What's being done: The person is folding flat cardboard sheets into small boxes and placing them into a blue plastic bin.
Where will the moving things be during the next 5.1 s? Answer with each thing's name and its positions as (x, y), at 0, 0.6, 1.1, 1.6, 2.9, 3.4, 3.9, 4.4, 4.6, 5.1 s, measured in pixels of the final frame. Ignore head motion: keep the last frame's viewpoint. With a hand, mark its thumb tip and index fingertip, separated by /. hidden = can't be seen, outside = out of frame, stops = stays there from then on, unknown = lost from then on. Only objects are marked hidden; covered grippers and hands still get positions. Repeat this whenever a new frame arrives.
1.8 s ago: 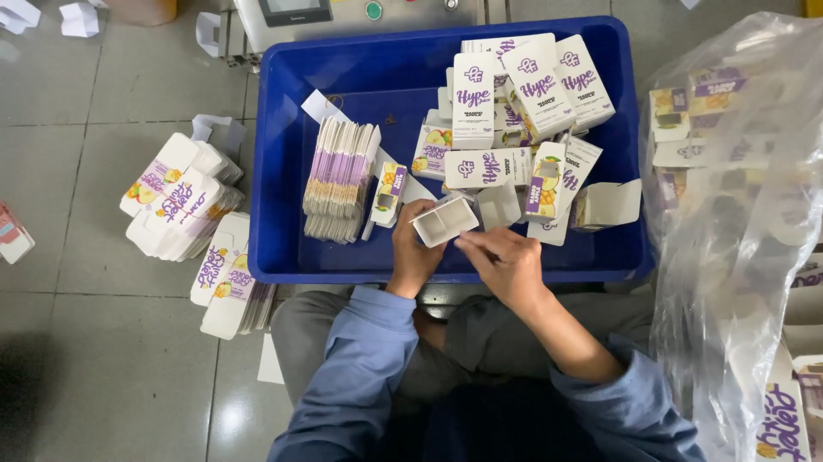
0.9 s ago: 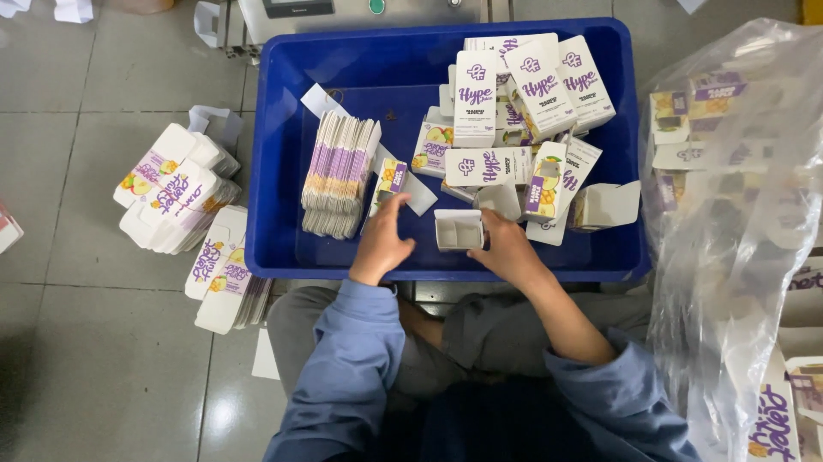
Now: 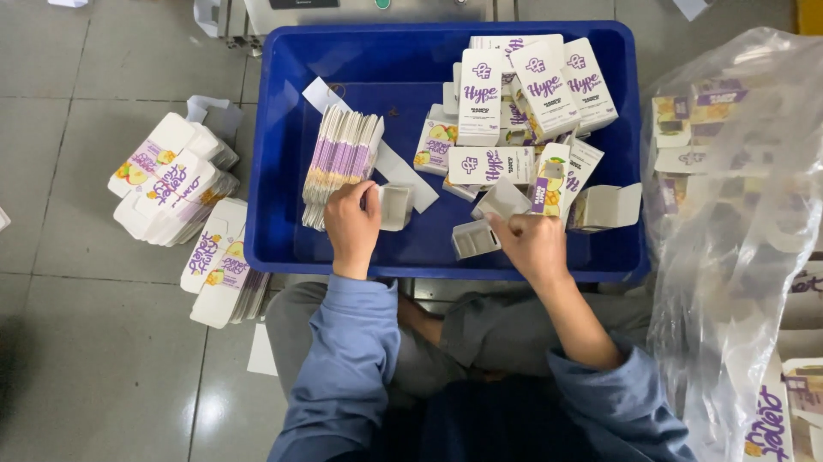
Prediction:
stack of white insert cards: (262, 349) (262, 349) (262, 349) (262, 349) (280, 336) (263, 348) (463, 326) (485, 304) (483, 316) (504, 336)
left hand: (372, 188)/(374, 185) (496, 284)/(502, 252) (411, 312)/(441, 290) (289, 366)/(232, 352) (306, 349)/(261, 337) (293, 352)/(244, 345) (457, 348)/(453, 293) (497, 299)/(488, 289) (505, 314)/(489, 298) (485, 321)/(483, 281)
right hand: (492, 217)/(518, 248) (501, 214)/(475, 218) (373, 375)/(364, 355) (515, 316)/(510, 309) (507, 320)/(506, 314) (505, 321)/(502, 313) (473, 323)/(469, 318) (496, 304)/(509, 281) (505, 307)/(506, 295) (519, 313)/(507, 300)

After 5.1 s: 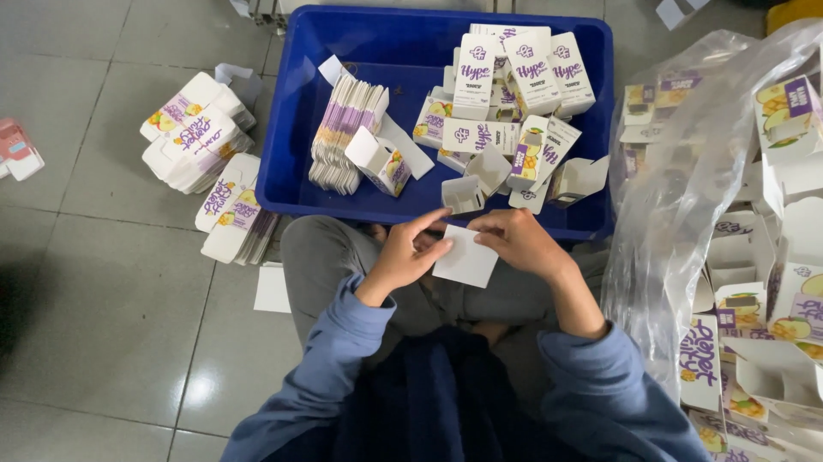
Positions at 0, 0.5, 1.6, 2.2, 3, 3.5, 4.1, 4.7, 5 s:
stack of white insert cards: (465, 255) (436, 233) (436, 217) (447, 229) stops
left hand: (451, 246)/(451, 212) (415, 220)/(417, 211) (411, 226)/(410, 216) (433, 214)/(442, 203) (435, 220)/(429, 226) (437, 220)/(432, 220) (428, 223)/(417, 194) (437, 224)/(430, 231) (438, 232)/(438, 228)
right hand: (480, 239)/(470, 229) (443, 220)/(438, 209) (442, 217)/(453, 179) (464, 217)/(461, 207) (454, 215)/(455, 220) (480, 234)/(452, 216) (465, 221)/(461, 212) (452, 218)/(454, 223) (462, 228)/(456, 221)

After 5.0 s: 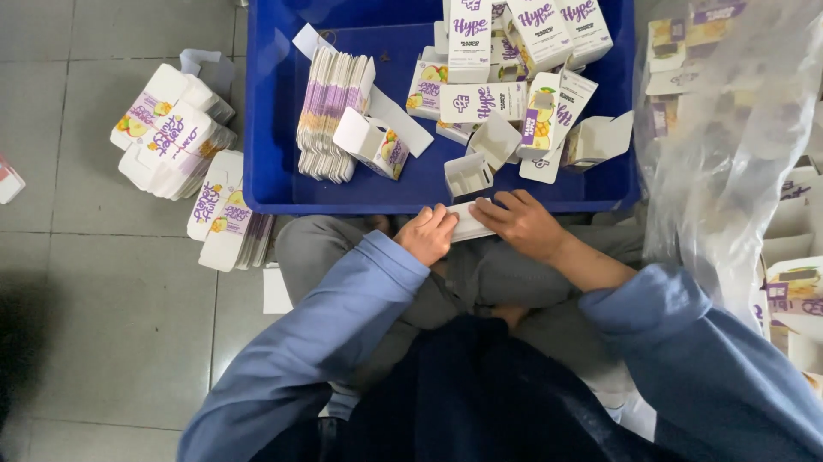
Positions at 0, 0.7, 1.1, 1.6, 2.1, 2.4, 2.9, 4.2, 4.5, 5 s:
small fruit-print carton: (373, 144) (373, 144) (373, 144) (373, 144) (373, 144) (373, 144) (373, 144) (378, 136) (392, 139) (428, 140)
stack of white insert cards: (469, 221) (462, 214) (465, 210) (461, 203) (461, 207) (378, 174) (249, 285) (271, 283) stops
folded white insert card: hidden hidden hidden hidden hidden (497, 177) (509, 169) (510, 159) (503, 162) (487, 167)
left hand: (454, 221)/(454, 215) (443, 215)/(439, 200) (444, 208)/(440, 202) (440, 204)/(436, 200) (435, 208)/(431, 205) (363, 188)/(346, 174) (244, 296)/(228, 300) (387, 149)/(340, 137) (393, 162)/(368, 131) (411, 170)/(411, 129)
right hand: (483, 217)/(475, 209) (479, 200)/(478, 186) (479, 205)/(488, 187) (482, 201)/(489, 181) (485, 200)/(489, 194) (524, 172)/(521, 167) (529, 172)/(535, 149) (509, 184)/(536, 155) (499, 190)/(529, 156) (491, 187)/(509, 163)

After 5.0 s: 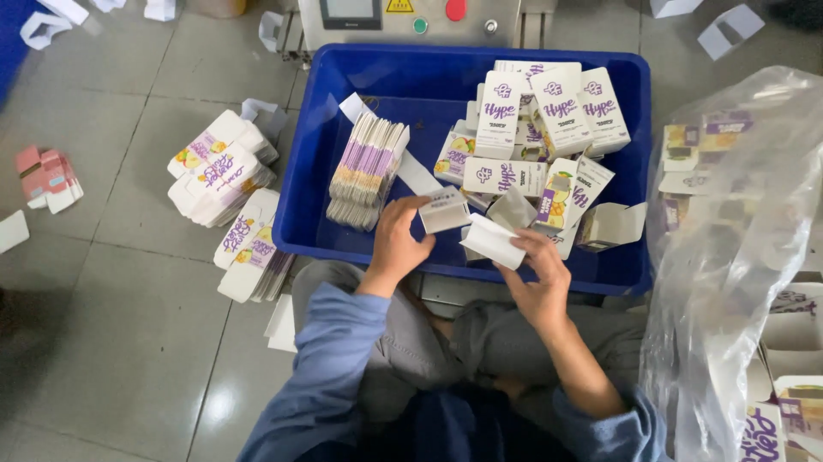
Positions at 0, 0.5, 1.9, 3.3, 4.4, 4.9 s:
small fruit-print carton: (444, 210) (465, 212) (475, 219) (426, 214) (419, 211) (405, 215)
small open printed carton: (512, 212) (512, 212) (512, 212) (515, 214) (520, 212) (476, 251)
folded white insert card: (494, 240) (468, 227) (475, 220) hidden hidden hidden
left hand: (427, 235)/(430, 200) (447, 237)/(451, 206) (461, 241)/(458, 211) (426, 238)/(404, 215) (410, 200)/(402, 186) (387, 307)/(356, 273)
right hand: (497, 258)/(514, 238) (485, 246)/(473, 225) (474, 235)/(455, 219) (503, 240)/(496, 225) (540, 209)/(541, 202) (506, 234)/(508, 229)

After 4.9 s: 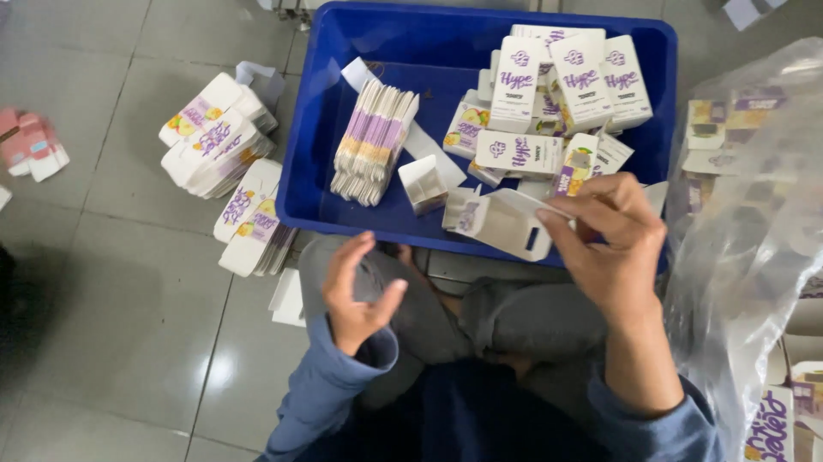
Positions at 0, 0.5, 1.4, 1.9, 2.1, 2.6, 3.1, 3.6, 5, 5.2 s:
small open printed carton: (504, 222) (518, 235) (517, 206) hidden hidden hidden hidden (558, 168) stops
stack of white insert cards: (287, 295) (290, 279) (249, 241) (497, 189) (489, 192) (495, 198) (469, 193) (366, 131) (379, 125) (379, 125)
folded white insert card: hidden hidden hidden hidden hidden hidden (526, 195) (540, 182) (491, 193) (506, 186)
left hand: (405, 278)/(373, 241) (290, 294)/(267, 279) (262, 259)/(247, 242) (483, 205)/(479, 189) (481, 209)/(477, 194) (481, 214)/(479, 198) (449, 193)/(456, 198) (354, 117)/(328, 96) (478, 182)/(481, 173) (495, 197)/(488, 174)
right hand: (544, 206)/(548, 201) (563, 217)/(567, 206) (546, 192)/(542, 186) (518, 202)/(530, 194) (508, 205)/(518, 198) (508, 209)/(518, 206) (543, 190)/(541, 190) (557, 188)/(564, 174) (508, 211)/(503, 189) (508, 209)/(522, 183)

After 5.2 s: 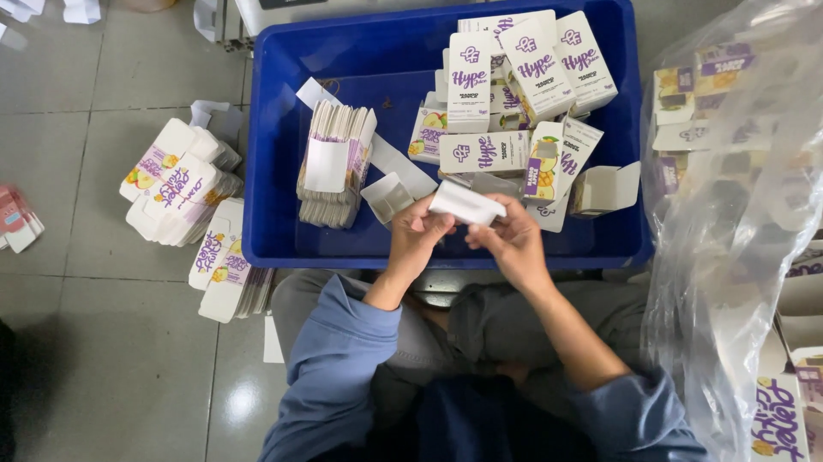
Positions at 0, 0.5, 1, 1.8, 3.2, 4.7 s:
small open printed carton: (495, 190) (487, 205) (483, 232) (464, 207) (481, 184) (402, 226)
folded white insert card: (465, 204) (484, 199) (500, 214) (477, 220) hidden hidden
yellow and purple windowed carton: (543, 163) (543, 163) (543, 163) (543, 163) (543, 163) (276, 133)
left hand: (456, 217)/(448, 193) (418, 193)/(427, 193) (486, 266)/(461, 179) (471, 224)/(453, 195) (473, 229)/(435, 168) (297, 165)/(259, 157)
right hand: (471, 228)/(481, 199) (492, 213)/(503, 193) (511, 238)/(517, 208) (491, 232)/(487, 215) (483, 218)/(485, 213) (373, 146)/(379, 136)

